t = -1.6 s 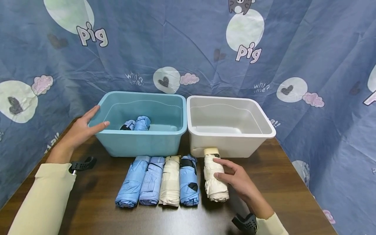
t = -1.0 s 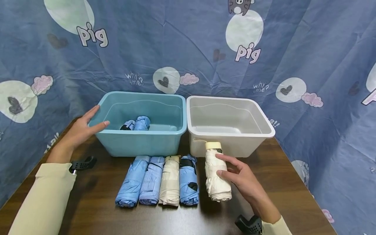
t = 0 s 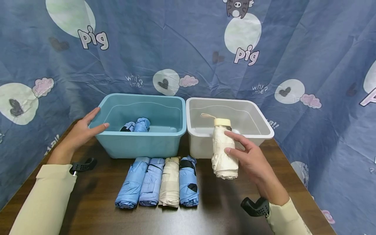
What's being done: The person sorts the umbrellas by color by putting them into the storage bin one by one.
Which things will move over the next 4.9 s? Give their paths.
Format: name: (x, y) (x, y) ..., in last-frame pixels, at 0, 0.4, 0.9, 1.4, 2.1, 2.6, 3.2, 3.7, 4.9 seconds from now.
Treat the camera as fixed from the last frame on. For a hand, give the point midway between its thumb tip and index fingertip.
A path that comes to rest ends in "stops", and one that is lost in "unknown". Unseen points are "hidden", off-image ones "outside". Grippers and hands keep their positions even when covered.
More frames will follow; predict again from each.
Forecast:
cream folded umbrella: (224, 149) (221, 131) (216, 117) (215, 116) (214, 121) (216, 130) stops
right hand: (219, 141) (216, 123) (212, 110) (209, 109) (208, 116) (210, 116) (209, 116) (209, 113) (191, 156)

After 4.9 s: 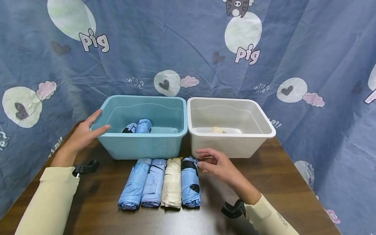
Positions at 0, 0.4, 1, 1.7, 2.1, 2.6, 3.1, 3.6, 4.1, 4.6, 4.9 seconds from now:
blue and black folded umbrella: (190, 183) (190, 183) (190, 183) (192, 182) (190, 174) (184, 150) (172, 119) (161, 109) (160, 118) stops
right hand: (191, 158) (187, 167) (179, 172) (181, 169) (180, 161) (174, 136) (164, 107) (154, 99) (152, 107) (152, 112) (151, 113)

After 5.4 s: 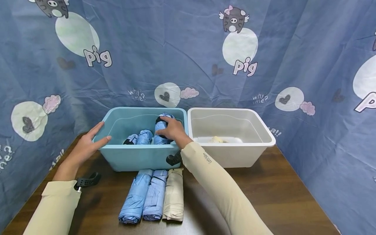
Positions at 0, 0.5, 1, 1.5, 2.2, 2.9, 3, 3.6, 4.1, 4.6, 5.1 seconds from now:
blue and black folded umbrella: (163, 131) (156, 138) stops
cream folded umbrella: (174, 195) (174, 195) (174, 195) (174, 195) (174, 195) (174, 195) (174, 195) (174, 194) (178, 193) (192, 191) (211, 187)
right hand: (154, 123) (155, 118) (156, 123) (167, 146) (172, 176) (168, 180) (166, 180) (163, 183) (170, 182) (183, 179) (202, 175)

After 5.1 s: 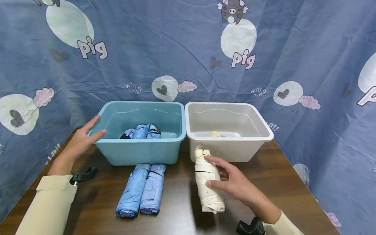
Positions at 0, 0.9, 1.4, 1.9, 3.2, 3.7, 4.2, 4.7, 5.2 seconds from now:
cream folded umbrella: (209, 181) (236, 122) (227, 115) (228, 121) (230, 132) stops
right hand: (200, 169) (229, 113) (221, 105) (222, 114) (224, 110) (209, 112) (175, 146) (155, 172) (144, 178)

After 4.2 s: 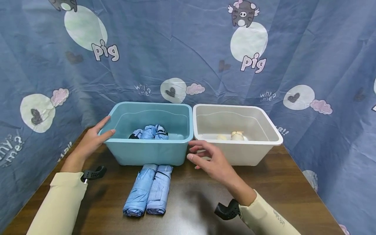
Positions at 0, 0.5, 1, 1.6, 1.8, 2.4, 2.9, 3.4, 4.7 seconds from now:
lavender-blue folded umbrella: (159, 190) (159, 190) (159, 190) (161, 191) (163, 190) (170, 191) (182, 182) (178, 142) (172, 124)
right hand: (182, 149) (162, 173) (151, 178) (150, 182) (152, 183) (160, 182) (171, 171) (167, 131) (162, 122)

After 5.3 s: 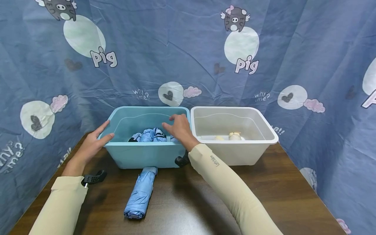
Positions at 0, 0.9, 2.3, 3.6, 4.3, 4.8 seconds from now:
light blue folded umbrella: (141, 193) (141, 193) (139, 193) (158, 198) (165, 184) (173, 138)
right hand: (161, 122) (154, 139) (128, 181) (147, 192) (154, 174) (162, 129)

